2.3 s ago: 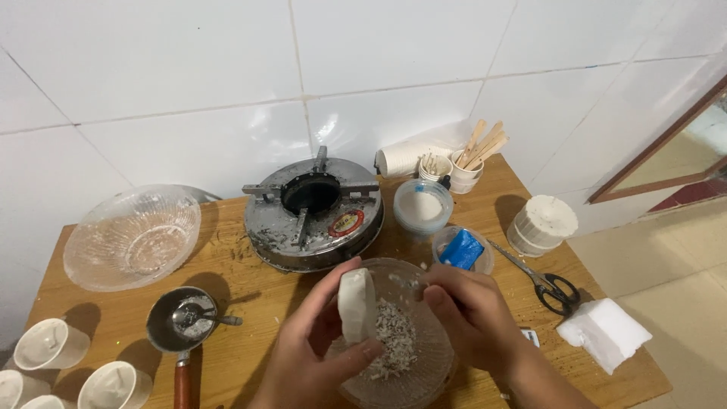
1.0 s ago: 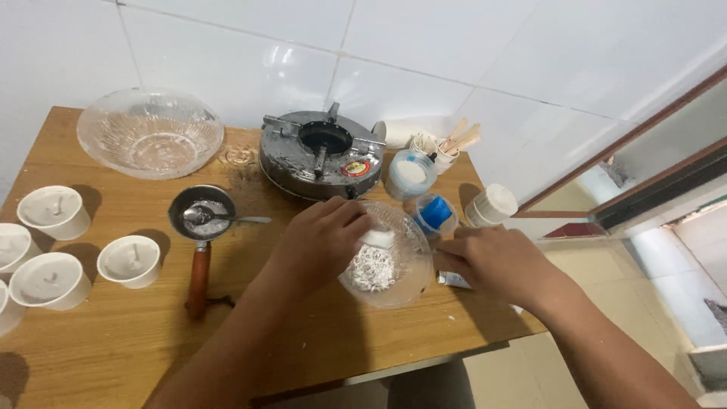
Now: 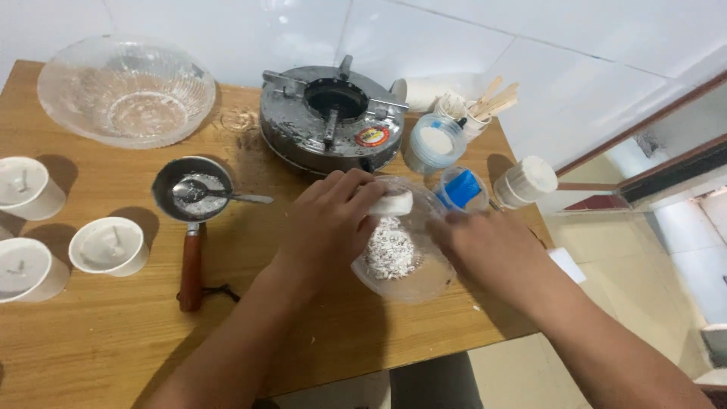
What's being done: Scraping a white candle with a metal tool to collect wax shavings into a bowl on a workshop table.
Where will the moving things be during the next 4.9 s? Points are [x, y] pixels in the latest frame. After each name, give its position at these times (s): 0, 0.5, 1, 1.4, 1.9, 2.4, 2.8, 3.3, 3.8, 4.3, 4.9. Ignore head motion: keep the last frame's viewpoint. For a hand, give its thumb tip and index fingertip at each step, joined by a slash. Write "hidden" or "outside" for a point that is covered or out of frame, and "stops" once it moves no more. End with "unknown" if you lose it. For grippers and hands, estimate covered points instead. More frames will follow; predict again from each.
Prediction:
round white candle block: [389, 204] [394, 208] [395, 205] [396, 202] [395, 205] [400, 199] [414, 199] [434, 196] [417, 187] [400, 185] [409, 196]
metal scraping blade: [425, 233] [438, 241] [441, 234] [441, 241] [434, 269] [465, 242] [466, 142] [452, 158] [452, 152] [436, 169] [413, 204]
left hand: [369, 212]/[383, 191] [379, 220]/[381, 196] [380, 219]/[382, 196] [381, 217]/[382, 194] [379, 211]/[384, 194] [388, 198]/[401, 188] [386, 213]/[425, 184] [404, 211]/[425, 141] [413, 208]/[404, 194] [405, 196]/[393, 187] [420, 215]/[407, 189]
right hand: [453, 244]/[445, 237] [457, 255]/[448, 236] [461, 252]/[448, 234] [458, 254]/[451, 239] [454, 275]/[441, 267] [487, 253]/[465, 234] [465, 175]/[445, 184] [443, 177]/[452, 200] [444, 182]/[426, 173] [460, 191]/[444, 182] [437, 212]/[431, 216]

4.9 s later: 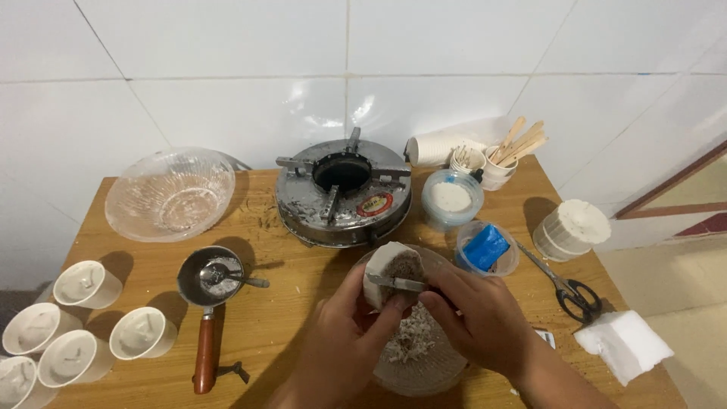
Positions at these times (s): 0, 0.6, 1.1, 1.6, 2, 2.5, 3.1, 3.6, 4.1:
round white candle block: [394, 276] [392, 277] [411, 281] [408, 294] [408, 294] [416, 301] [417, 305] [411, 299] [404, 299]
metal scraping blade: [401, 284] [399, 286] [418, 283] [425, 295] [431, 297] [432, 311] [437, 323] [432, 325] [410, 319]
left hand: [403, 299]/[396, 267] [406, 302]/[390, 251] [402, 306]/[400, 239] [422, 332]/[406, 250] [424, 338]/[402, 247] [430, 350]/[412, 254] [432, 353]/[412, 254] [428, 343]/[404, 251] [427, 337]/[395, 250]
right hand: [425, 294]/[425, 295] [420, 295]/[432, 296] [438, 293]/[438, 294] [444, 300]/[430, 270] [452, 307]/[444, 299] [447, 314]/[431, 248] [446, 325]/[414, 254] [441, 315]/[414, 250] [420, 322]/[409, 256]

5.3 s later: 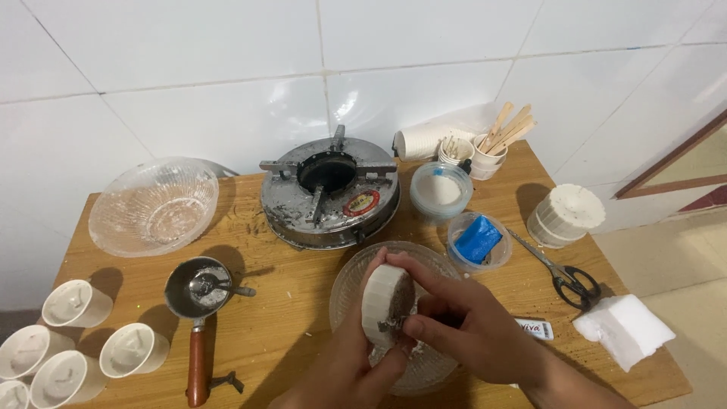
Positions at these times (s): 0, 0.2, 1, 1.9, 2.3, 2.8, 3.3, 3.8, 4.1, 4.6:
metal scraping blade: [396, 324] [396, 322] [394, 323] [392, 335] [397, 319] [394, 329] [393, 330] [396, 318] [393, 328] [397, 308]

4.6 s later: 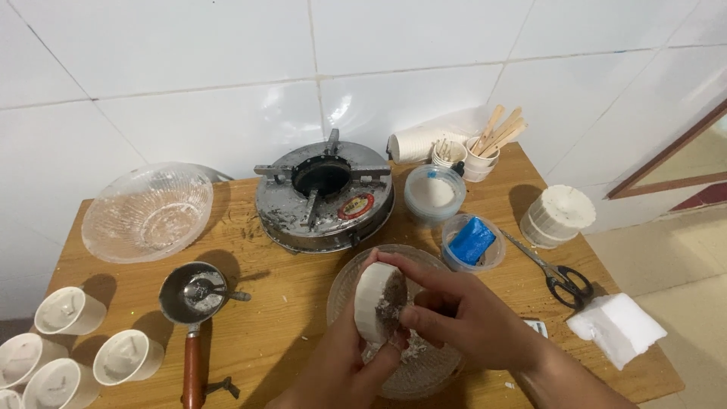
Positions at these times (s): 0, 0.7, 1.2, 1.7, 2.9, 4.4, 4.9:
metal scraping blade: [393, 311] [395, 321] [392, 325] [396, 313] [394, 337] [397, 309] [392, 334]
right hand: [404, 312]/[378, 253] [402, 317]/[377, 252] [402, 325]/[378, 252] [403, 313]/[380, 254] [401, 341]/[375, 254] [406, 310]/[382, 257] [401, 334]/[378, 254]

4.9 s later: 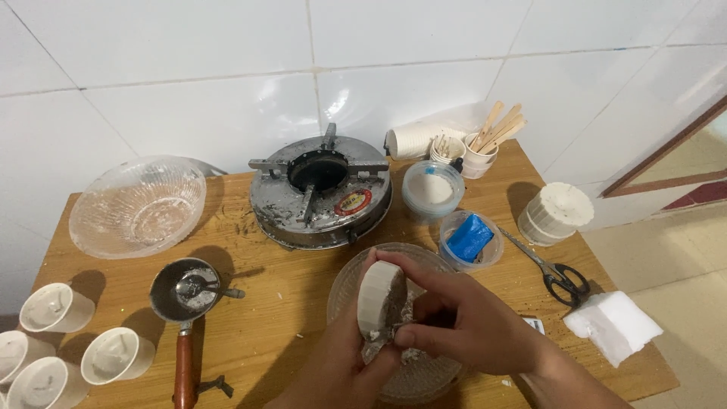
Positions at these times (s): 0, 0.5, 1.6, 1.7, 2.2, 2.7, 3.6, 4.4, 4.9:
round white candle block: [382, 300] [387, 306] [319, 261] [322, 264] [332, 272] [360, 291] [361, 292] [368, 292] [365, 301]
metal scraping blade: [389, 333] [394, 322] [425, 292] [434, 294] [397, 254] [373, 293] [365, 306] [367, 304] [372, 311]
left hand: [406, 340]/[375, 254] [411, 342]/[378, 255] [336, 293]/[333, 249] [334, 296]/[332, 243] [344, 301]/[342, 254] [373, 321]/[371, 267] [370, 323]/[349, 246] [375, 327]/[358, 267] [369, 338]/[369, 249]
right hand: [398, 334]/[375, 251] [402, 324]/[379, 255] [449, 302]/[444, 292] [453, 304]/[449, 294] [422, 276]/[405, 257] [397, 288]/[378, 244] [382, 308]/[374, 248] [382, 305]/[376, 249] [387, 310]/[372, 251]

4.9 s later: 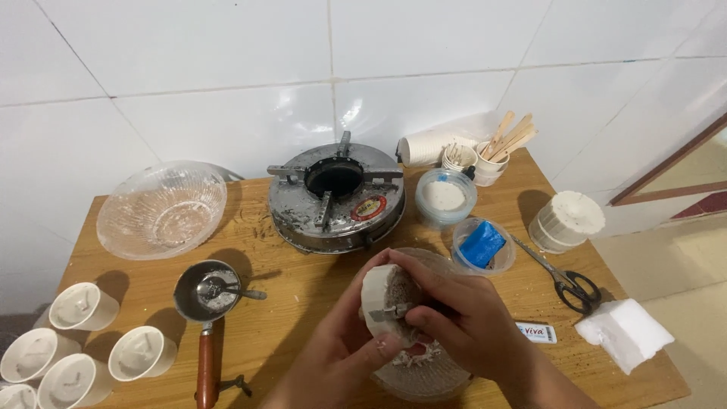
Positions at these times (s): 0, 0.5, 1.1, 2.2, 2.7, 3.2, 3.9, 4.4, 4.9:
left hand: [397, 337]/[392, 253] [403, 344]/[384, 253] [405, 345]/[382, 254] [411, 340]/[378, 251] [408, 339]/[370, 255] [411, 342]/[374, 259] [393, 329]/[361, 245] [406, 345]/[382, 258] [409, 348]/[391, 259]
right hand: [410, 312]/[394, 255] [408, 315]/[396, 257] [406, 311]/[397, 257] [399, 318]/[386, 255] [398, 316]/[382, 252] [402, 303]/[380, 255] [403, 306]/[391, 239] [404, 314]/[391, 248] [404, 316]/[391, 252]

